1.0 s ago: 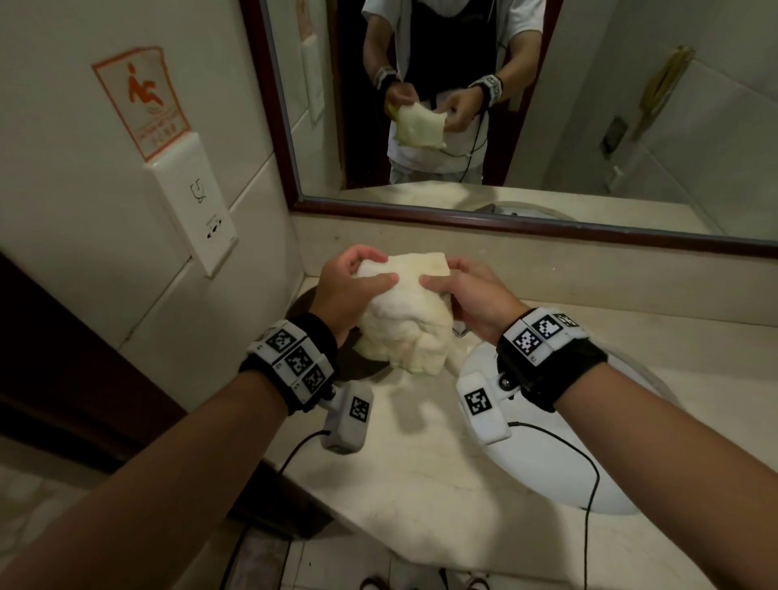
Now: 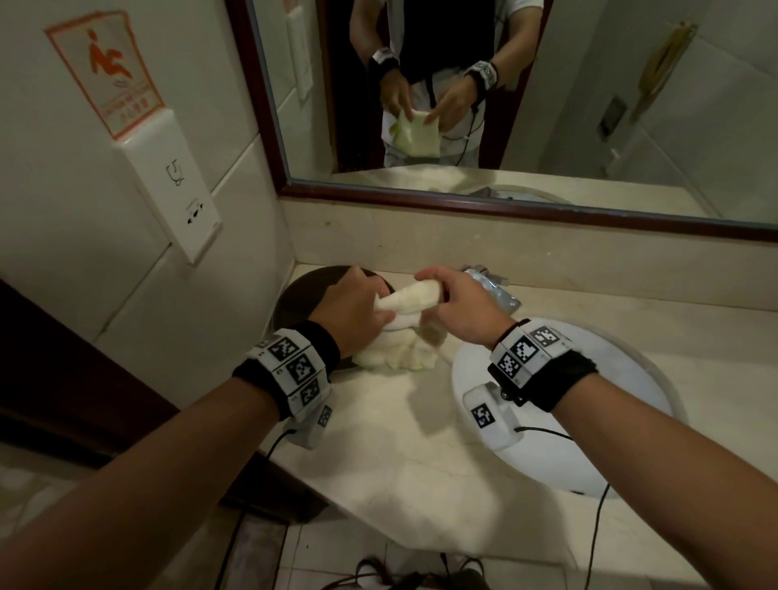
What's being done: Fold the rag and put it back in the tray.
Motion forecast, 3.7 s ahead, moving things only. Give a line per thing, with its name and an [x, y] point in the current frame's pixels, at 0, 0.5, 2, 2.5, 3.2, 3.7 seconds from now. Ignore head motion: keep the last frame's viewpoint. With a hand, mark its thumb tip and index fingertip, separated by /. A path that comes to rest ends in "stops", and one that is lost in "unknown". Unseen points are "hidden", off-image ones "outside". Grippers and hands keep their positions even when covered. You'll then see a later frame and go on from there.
pale yellow rag: [402, 326] [400, 350] [398, 422] [395, 416] [345, 314] [339, 318]
left hand: [394, 308]/[387, 294] [384, 318]/[370, 314] [382, 410]/[383, 396] [370, 401]/[365, 394] [321, 293]/[305, 286] [338, 341]/[331, 315]
right hand: [425, 319]/[412, 281] [418, 322]/[409, 314] [420, 401]/[417, 394] [410, 396]/[413, 375] [365, 294]/[365, 289] [360, 336]/[349, 312]

